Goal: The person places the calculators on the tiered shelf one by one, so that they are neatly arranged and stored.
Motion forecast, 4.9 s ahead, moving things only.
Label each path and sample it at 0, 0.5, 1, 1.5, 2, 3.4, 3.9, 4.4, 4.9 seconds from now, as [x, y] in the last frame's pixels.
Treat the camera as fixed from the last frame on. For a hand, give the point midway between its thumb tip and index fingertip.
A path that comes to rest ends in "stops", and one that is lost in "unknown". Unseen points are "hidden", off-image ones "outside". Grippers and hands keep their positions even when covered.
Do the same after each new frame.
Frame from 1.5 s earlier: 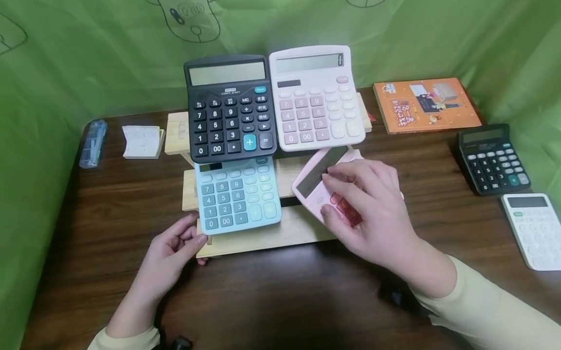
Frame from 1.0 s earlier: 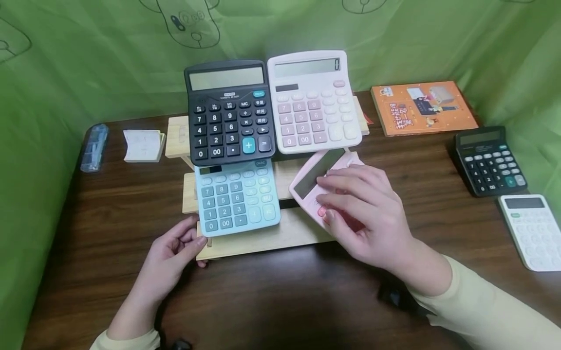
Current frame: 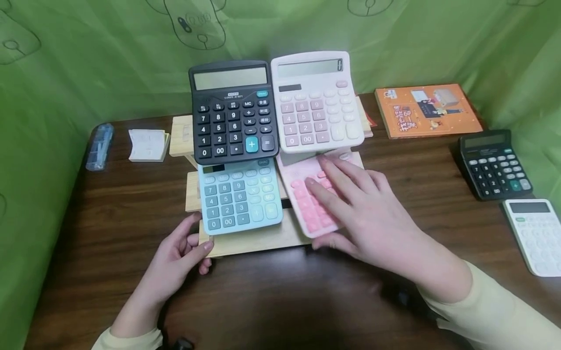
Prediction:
pink calculator with bright pink keys: [323, 190] [319, 184] [315, 178] stops
small black calculator with grey keys: [495, 165] [495, 165] [495, 165] [495, 165] hidden [465, 168] [429, 172] [398, 182] [406, 189]
right hand: [309, 214] [308, 206] [306, 202] [309, 203] [410, 150] [475, 136] [437, 139] [416, 150] [430, 153]

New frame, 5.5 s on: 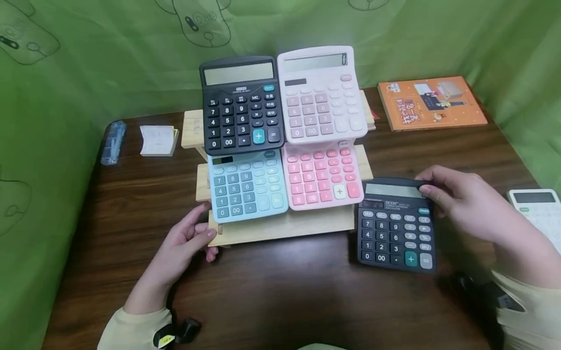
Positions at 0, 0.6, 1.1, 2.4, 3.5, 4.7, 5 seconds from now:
small black calculator with grey keys: [396, 224] [351, 231] [342, 234] [309, 232] [266, 230] [256, 228] [255, 229]
right hand: [418, 186] [375, 193] [366, 205] [326, 251] [288, 252] [280, 254] [281, 257]

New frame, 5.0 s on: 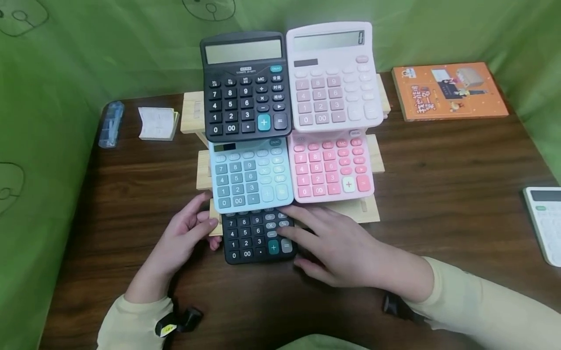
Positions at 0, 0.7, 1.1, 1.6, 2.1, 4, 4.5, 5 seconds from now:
right hand: [285, 252] [289, 251] [309, 264] [337, 245] [371, 228] unknown

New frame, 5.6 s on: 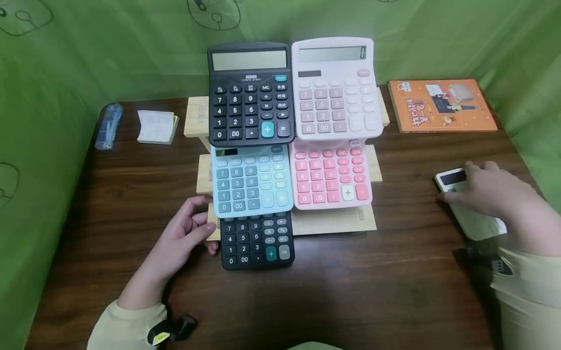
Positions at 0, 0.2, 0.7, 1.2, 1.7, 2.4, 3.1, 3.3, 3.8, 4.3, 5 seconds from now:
white calculator: [470, 204] [456, 202] [434, 201] [426, 206] [409, 218] [386, 239] [361, 235] [362, 235] [361, 234] [351, 233] [342, 233]
right hand: [458, 181] [443, 179] [418, 178] [419, 176] [407, 186] [390, 202] [370, 200] [369, 202] [365, 231] [356, 237] [340, 230]

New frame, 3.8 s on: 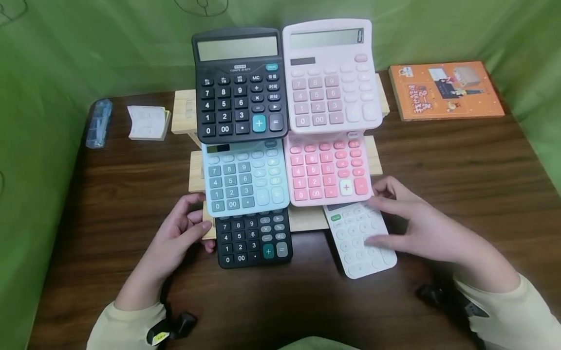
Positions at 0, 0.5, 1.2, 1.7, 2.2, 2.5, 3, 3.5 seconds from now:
white calculator: [359, 232] [348, 232] [338, 233] [333, 231] [328, 213] [325, 211] [328, 214] [329, 215]
right hand: [365, 227] [355, 233] [339, 227] [335, 241] [337, 233] [336, 231] [342, 237] [345, 238]

